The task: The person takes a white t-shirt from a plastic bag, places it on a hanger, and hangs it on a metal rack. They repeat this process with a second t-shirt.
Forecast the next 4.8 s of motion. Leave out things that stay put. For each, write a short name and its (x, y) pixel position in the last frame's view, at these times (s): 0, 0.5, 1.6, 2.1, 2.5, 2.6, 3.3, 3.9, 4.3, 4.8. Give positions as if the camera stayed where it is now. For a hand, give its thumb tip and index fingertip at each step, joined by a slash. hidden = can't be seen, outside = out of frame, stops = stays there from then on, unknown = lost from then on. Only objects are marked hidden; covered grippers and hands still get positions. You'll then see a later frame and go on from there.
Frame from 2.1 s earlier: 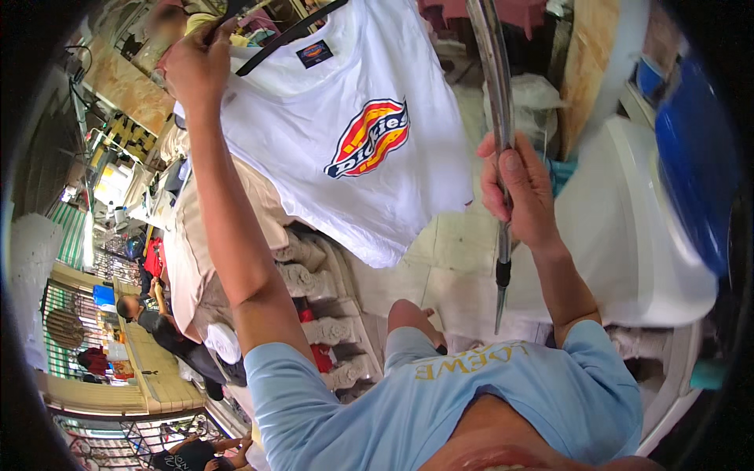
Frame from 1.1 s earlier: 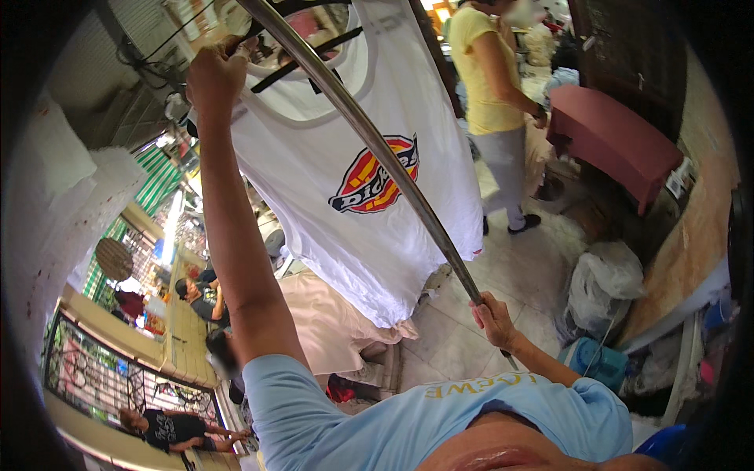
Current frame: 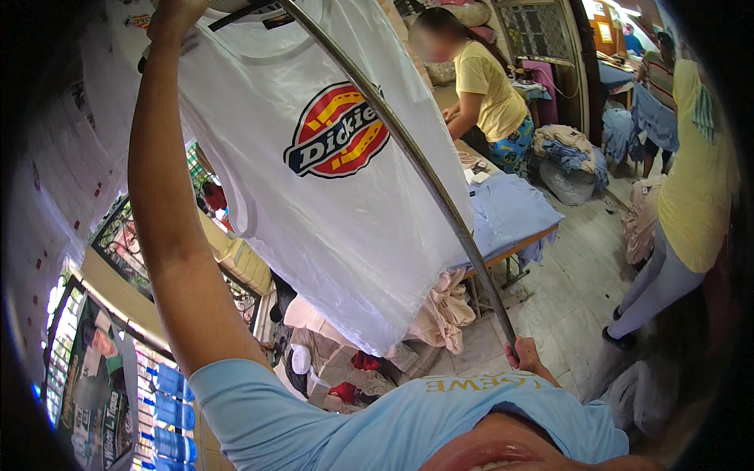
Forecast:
white Dickies t-shirt: (330, 177) (317, 183) (206, 123) (184, 99) (201, 77) (205, 76) (202, 55) (188, 61) (177, 62) hidden
black plastic hanger: (245, 9) (237, 19) outside hidden hidden hidden hidden hidden hidden hidden
long metal pole with green end: (418, 165) (385, 166) (307, 169) (264, 140) (252, 89) (255, 87) (250, 54) (234, 55) (233, 61) (243, 72)
left hand: outside (211, 1)/(199, 6) (265, 105)/(256, 99) (205, 63)/(207, 67) (268, 88)/(266, 85) (290, 101)/(283, 101) (262, 54)/(262, 58) (236, 50)/(237, 53) (225, 43)/(225, 45) (234, 53)/(234, 54)
right hand: (517, 338)/(509, 356) (515, 315)/(510, 335) (333, 208)/(327, 215) (397, 292)/(394, 290) (333, 208)/(331, 203) (324, 188)/(321, 185) (284, 111)/(286, 114) (254, 97)/(262, 101) (245, 85)/(252, 91) (256, 100)/(263, 103)

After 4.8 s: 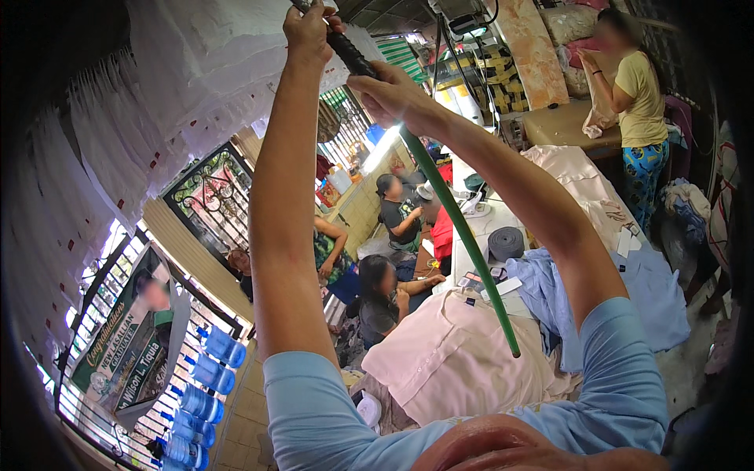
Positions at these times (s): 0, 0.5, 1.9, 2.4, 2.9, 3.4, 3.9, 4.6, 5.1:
long metal pole with green end: (328, 31) (339, 52) outside outside outside outside outside outside (216, 441)
left hand: (315, 3)/(316, 5) (329, 18)/(327, 19) outside outside outside outside outside (228, 470)/(232, 468) (226, 443)/(228, 442)
right hand: (349, 82)/(363, 90) (364, 112)/(375, 116) (402, 468)/(388, 462) (404, 448)/(396, 445) (384, 459)/(378, 459) (344, 461)/(340, 461) (327, 451)/(323, 446) (307, 433)/(307, 428) (298, 426)/(298, 420)

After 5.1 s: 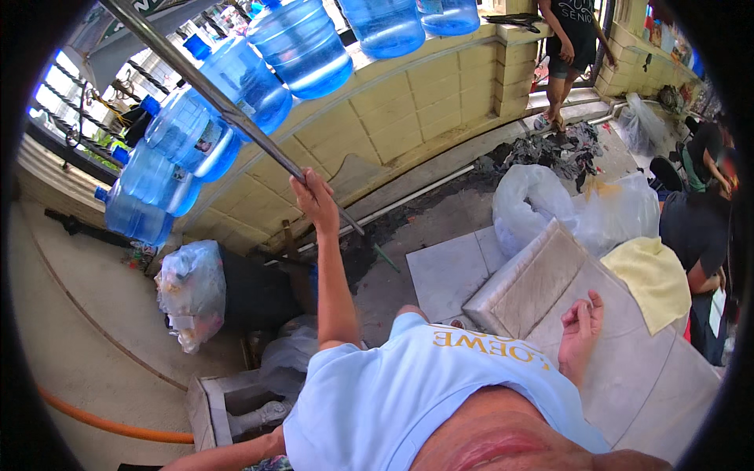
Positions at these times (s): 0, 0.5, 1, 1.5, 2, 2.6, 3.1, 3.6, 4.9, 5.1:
long metal pole with green end: (277, 153) (286, 121) (287, 129) (448, 203) (448, 203) (448, 203) (448, 203) hidden hidden hidden
white Dickies t-shirt: hidden hidden hidden hidden (549, 196) (525, 234) (535, 221) (569, 167) (585, 53) (580, 45)
left hand: (309, 175)/(314, 174) (294, 120)/(292, 119) (304, 131)/(296, 136) (433, 183)/(426, 192) (516, 161)/(516, 163) (518, 234)/(514, 230) (531, 223)/(528, 222) (554, 178)/(554, 177) (566, 42)/(588, 55) (581, 44)/(593, 56)
right hand: (583, 305)/(591, 290) (585, 287)/(589, 280) (590, 274)/(596, 270) (507, 223)/(511, 224) (526, 235)/(529, 238) (460, 268)/(456, 273) (484, 253)/(482, 257) (533, 210)/(534, 210) (612, 69)/(613, 71) (595, 51)/(601, 50)

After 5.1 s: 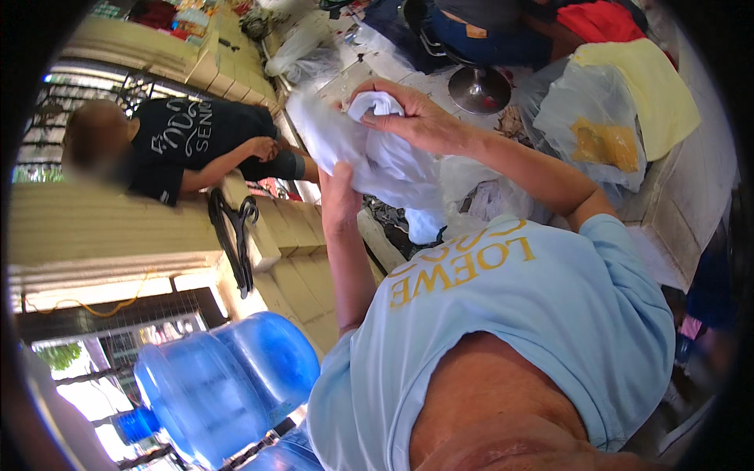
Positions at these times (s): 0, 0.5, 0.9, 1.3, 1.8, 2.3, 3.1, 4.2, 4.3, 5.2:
white Dickies t-shirt: (377, 159) (385, 132) (322, 74) (392, 97) (381, 176) (292, 221) (275, 331) (326, 210) (335, 198) (425, 139)
black plastic hanger: (233, 238) (233, 238) (233, 238) (233, 238) (233, 238) (233, 238) (244, 237) (411, 94) (414, 84) outside
left hand: (336, 149)/(338, 122) (296, 141)/(293, 131) (158, 61)/(152, 64) (302, 84)/(305, 85) (306, 27)/(312, 28) (283, 213)/(269, 190) (311, 282)/(305, 289) (226, 169)/(222, 129) (228, 155)/(226, 116) (347, 16)/outside
right hand: (368, 117)/(354, 102) (412, 51)/(410, 37) outside (428, 48)/(441, 52) (347, 40)/(325, 70) (316, 199)/(262, 180) (249, 221)/(239, 224) (443, 104)/(440, 106) (457, 94)/(457, 97) outside

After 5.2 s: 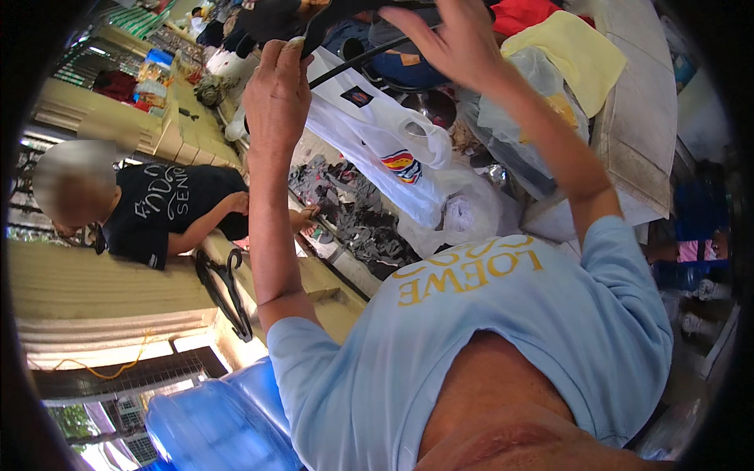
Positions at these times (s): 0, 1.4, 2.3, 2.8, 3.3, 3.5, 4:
white Dickies t-shirt: (383, 147) (356, 165) (363, 149) (328, 159) (323, 169) (331, 169) (340, 158)
black plastic hanger: (359, 24) (290, 132) (301, 119) (287, 122) (263, 118) (268, 120) (291, 100)
left hand: (304, 58)/(302, 43) (255, 173)/(248, 162) (270, 158)/(265, 145) (267, 164)/(259, 152) (256, 192)/(235, 178) (264, 201)/(247, 212) (265, 188)/(271, 186)
right hand: (397, 21)/(403, 1) (412, 65)/(397, 69) (380, 82)/(395, 85) (339, 95)/(320, 85) (318, 81)/(300, 78) (324, 84)/(306, 79) (348, 66)/(330, 60)

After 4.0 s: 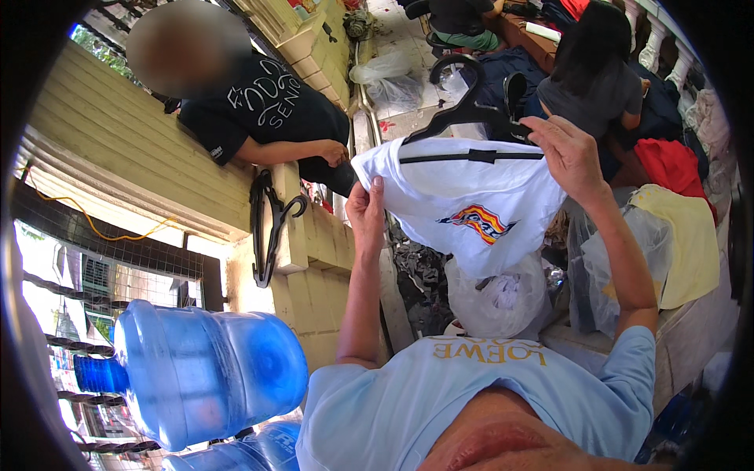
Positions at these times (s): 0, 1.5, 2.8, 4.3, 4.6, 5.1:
white Dickies t-shirt: (469, 212) (480, 221) (558, 241) (629, 392) (637, 424) outside
black plastic hanger: (465, 124) (480, 130) (558, 125) (701, 325) hidden hidden
left hand: (376, 179)/(381, 179) (399, 142)/(406, 132) (493, 113)/(495, 88) unknown
right hand: (538, 137)/(528, 119) (550, 145)/(543, 130) (636, 181)/(633, 161) (538, 463)/(536, 455) outside outside

